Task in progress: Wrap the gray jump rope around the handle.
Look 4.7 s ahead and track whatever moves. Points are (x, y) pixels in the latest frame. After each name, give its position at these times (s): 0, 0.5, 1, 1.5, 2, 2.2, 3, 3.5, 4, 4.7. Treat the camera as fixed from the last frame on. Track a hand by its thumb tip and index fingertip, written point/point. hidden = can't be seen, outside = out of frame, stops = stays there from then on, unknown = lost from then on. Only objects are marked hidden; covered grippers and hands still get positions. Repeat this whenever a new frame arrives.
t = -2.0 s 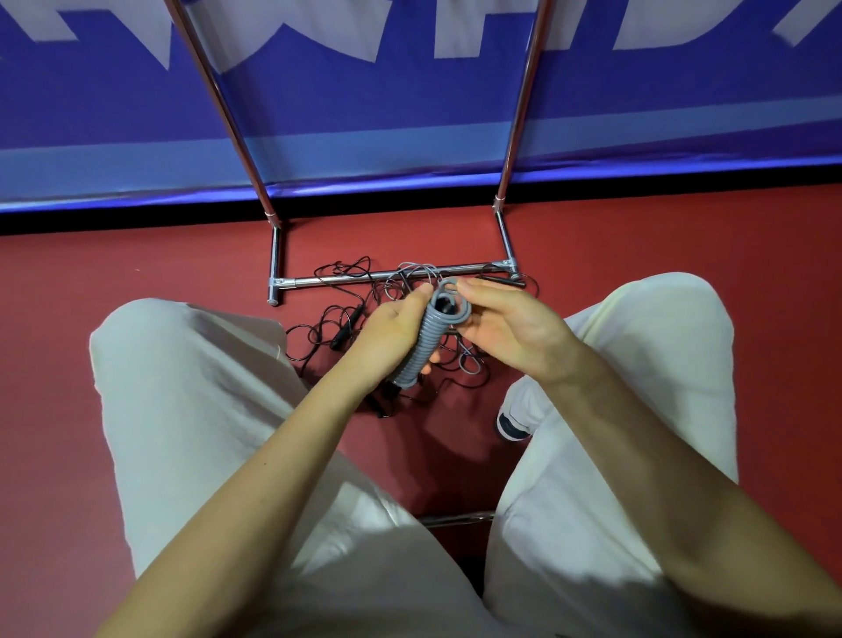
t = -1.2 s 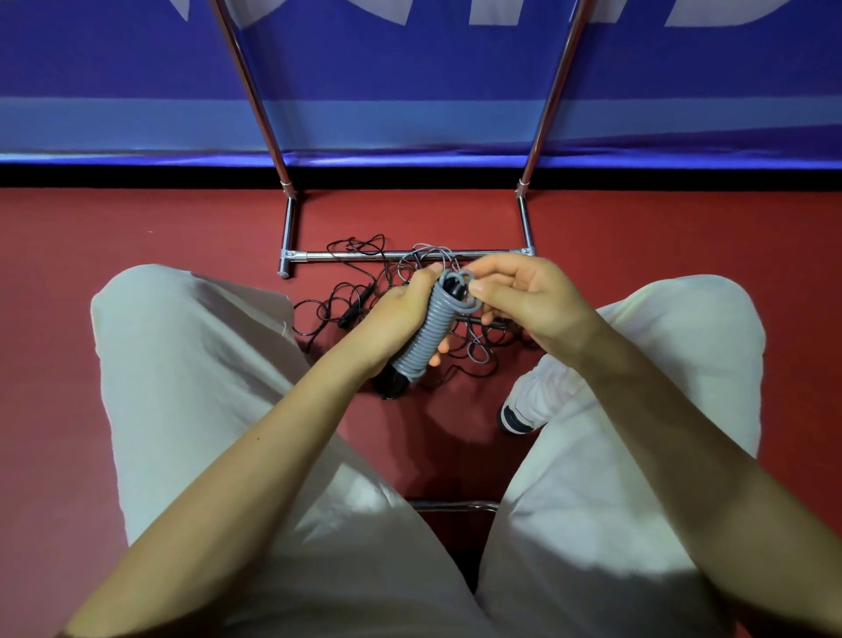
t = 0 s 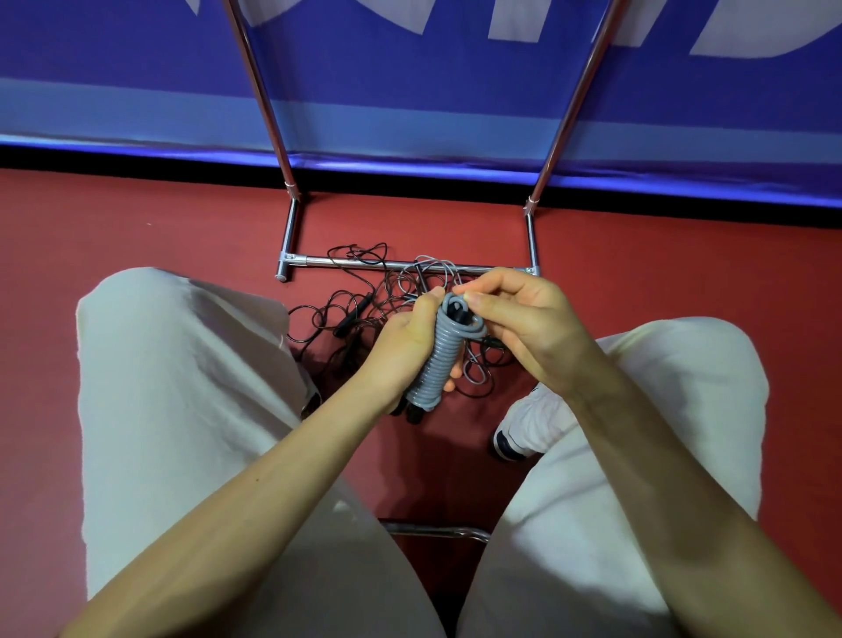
gray coiled jump rope: (439, 355) (440, 346) (452, 346) (451, 353) (470, 305) (464, 299) (444, 299) (443, 304) (457, 293) (435, 342)
left hand: (437, 286)/(464, 350) (436, 279)/(462, 332) (454, 275)/(479, 334) (455, 283)/(468, 354) (461, 265)/(443, 323) (455, 266)/(435, 315) (432, 258)/(428, 311) (428, 252)/(424, 317) (443, 267)/(456, 312) (426, 278)/(464, 332)
right hand: (467, 298)/(458, 297) (473, 291)/(459, 296) (470, 287)/(471, 282) (466, 306)/(479, 308) (485, 289)/(473, 289) (477, 289)/(468, 287) (459, 282)/(460, 266) (460, 280)/(462, 267) (471, 287)/(466, 273) (457, 287)/(442, 284)

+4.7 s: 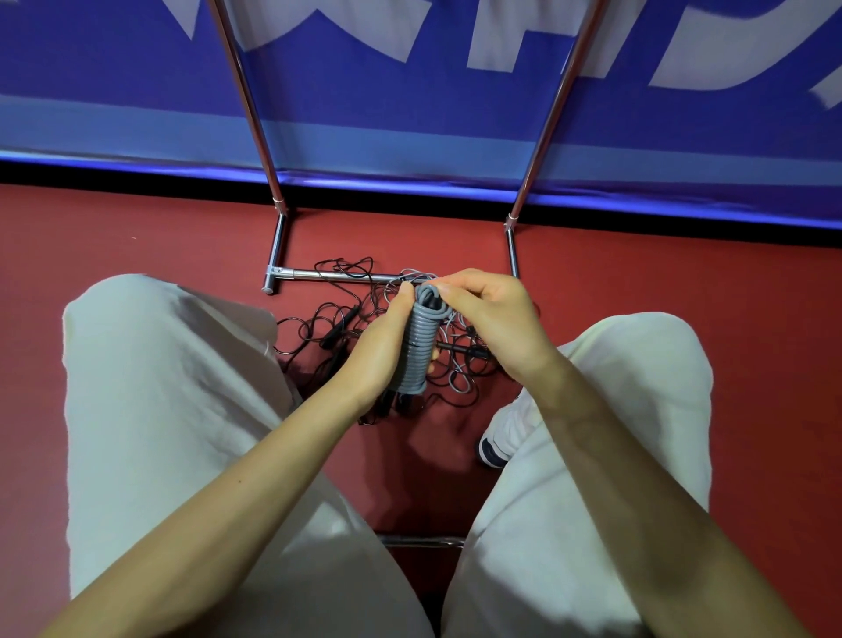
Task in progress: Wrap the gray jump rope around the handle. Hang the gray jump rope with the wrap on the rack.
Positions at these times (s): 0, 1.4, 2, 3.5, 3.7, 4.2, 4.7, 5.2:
gray coiled jump rope: (420, 343) (417, 248) outside outside stops
left hand: (411, 281)/(447, 332) (392, 170)/(440, 221) outside outside outside unknown
right hand: (440, 290)/(426, 288) (432, 129)/(427, 124) unknown

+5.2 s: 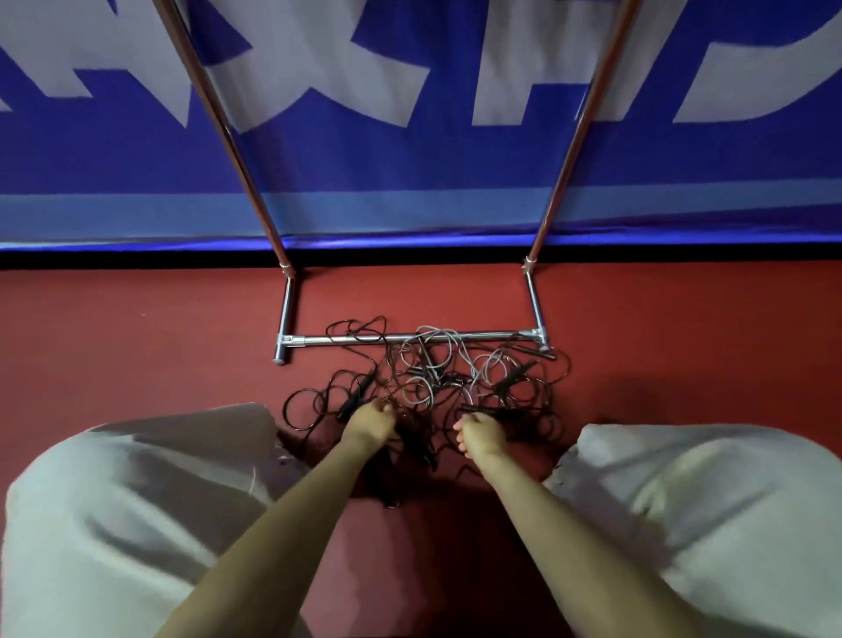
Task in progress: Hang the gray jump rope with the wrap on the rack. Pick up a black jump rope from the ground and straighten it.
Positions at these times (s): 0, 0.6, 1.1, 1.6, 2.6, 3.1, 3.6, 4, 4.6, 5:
black jump rope: hidden (414, 416) (439, 326) (443, 354) (386, 293) (469, 380) (412, 350) (351, 352) (435, 279) (376, 370)
left hand: (387, 407)/(389, 418) (395, 416)/(401, 404) (428, 327)/(402, 348) (384, 303)/(340, 340) (198, 229)/(204, 239) (433, 361)/(445, 362) (358, 321)/(351, 340) (206, 309)/(207, 329) (301, 321)/(342, 347) (353, 349)/(381, 316)
right hand: (464, 421)/(453, 434) (424, 430)/(421, 438) (445, 326)/(460, 345) (493, 424)/(522, 468) (525, 342)/(598, 361) (528, 361)/(535, 386) (451, 429)/(491, 440) (477, 389)/(493, 422) (459, 66)/(409, 153) (404, 353)/(410, 398)

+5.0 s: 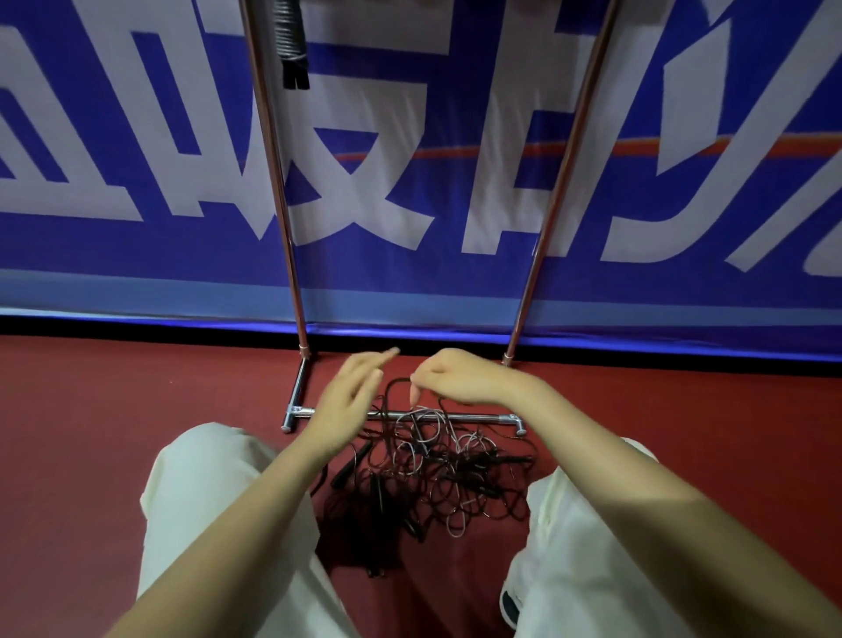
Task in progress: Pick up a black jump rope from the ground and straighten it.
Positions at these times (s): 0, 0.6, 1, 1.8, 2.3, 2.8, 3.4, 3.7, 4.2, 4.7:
black jump rope: (395, 384) (371, 389) (428, 370) (402, 389) (383, 400) (438, 408) (397, 394) (436, 358) (448, 362) (450, 355)
left hand: (383, 368)/(400, 353) (287, 348)/(285, 363) (367, 380)/(355, 399) (399, 365)/(391, 391) (311, 351)/(317, 372) (424, 398)/(435, 385) (332, 358)/(329, 379) (371, 383)/(354, 417) (397, 403)/(383, 435) (373, 405)/(368, 429)
right hand: (414, 372)/(415, 404) (478, 466)/(492, 494) (474, 330)/(455, 329) (425, 367)/(450, 380) (491, 423)/(507, 438) (466, 397)/(453, 412) (461, 450)/(471, 490) (500, 383)/(514, 416) (474, 428)/(461, 463) (507, 380)/(503, 408)

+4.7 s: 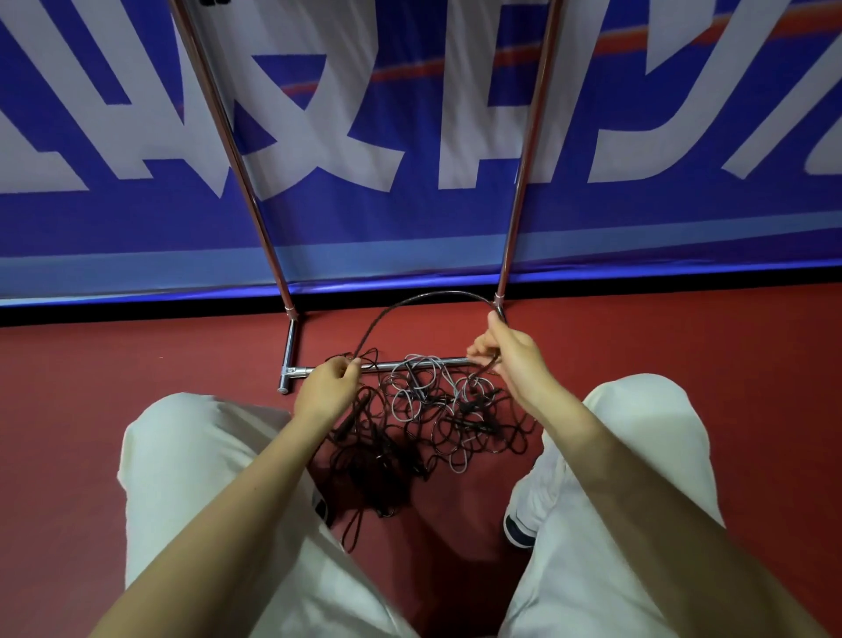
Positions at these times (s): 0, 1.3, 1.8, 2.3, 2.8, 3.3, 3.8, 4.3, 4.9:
black jump rope: (428, 297) (517, 402) (507, 403) (419, 331) (440, 345) (424, 350) (448, 387) (440, 312) (450, 398)
left hand: (354, 356)/(353, 381) (315, 340)/(316, 309) (343, 344)/(360, 353) (367, 360)/(356, 368) (324, 351)/(321, 358) (372, 321)/(390, 332) (406, 348)/(405, 370) (346, 358)/(351, 387) (420, 358)/(411, 383)
right hand: (488, 316)/(486, 345) (533, 337)/(544, 346) (497, 334)/(476, 337) (472, 314)/(477, 331) (560, 330)/(557, 344) (536, 324)/(530, 304) (427, 352)/(435, 379) (526, 314)/(516, 337) (440, 348)/(451, 377)

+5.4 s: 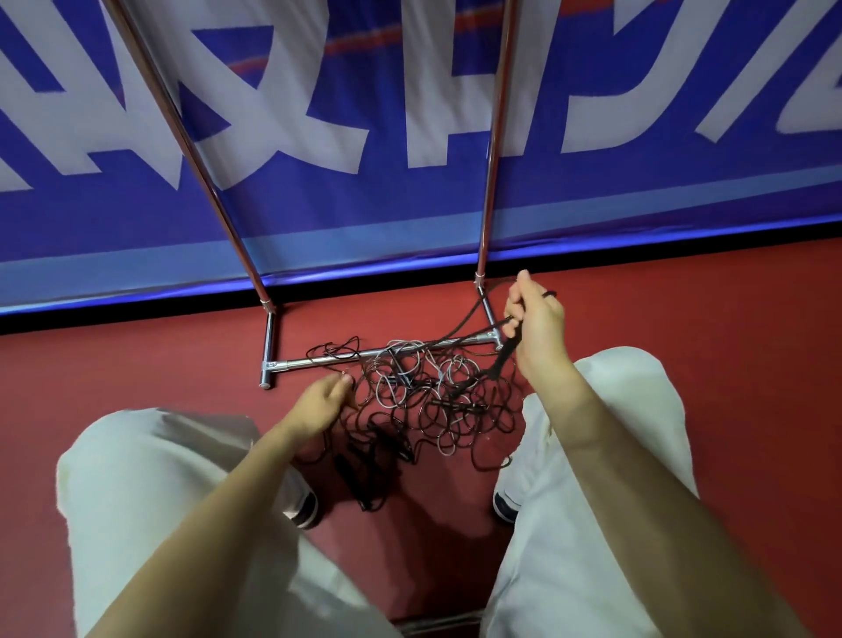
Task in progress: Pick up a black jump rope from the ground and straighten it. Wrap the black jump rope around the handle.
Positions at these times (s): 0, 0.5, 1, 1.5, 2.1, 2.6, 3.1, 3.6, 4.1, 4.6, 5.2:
black jump rope: (454, 339) (418, 380) (443, 329) (451, 352) (441, 414) (443, 419) (430, 426) (418, 421) (367, 393) (376, 378) (385, 351)
left hand: (347, 378)/(345, 401) (368, 333)/(372, 363) (367, 385)/(347, 409) (329, 383)/(321, 419) (321, 348)/(334, 356) (358, 361)/(362, 378) (375, 378)/(388, 390) (417, 391)/(430, 411) (385, 351)/(389, 368) (368, 333)/(382, 335) (391, 318)/(405, 323)
right hand: (519, 276)/(517, 302) (408, 344)/(395, 315) (497, 288)/(508, 312) (559, 295)/(560, 310) (518, 327)/(511, 342) (495, 334)/(499, 370) (457, 362)/(454, 389) (447, 359)/(456, 378) (420, 380)/(415, 402) (398, 383)/(404, 406) (400, 379)/(401, 402)

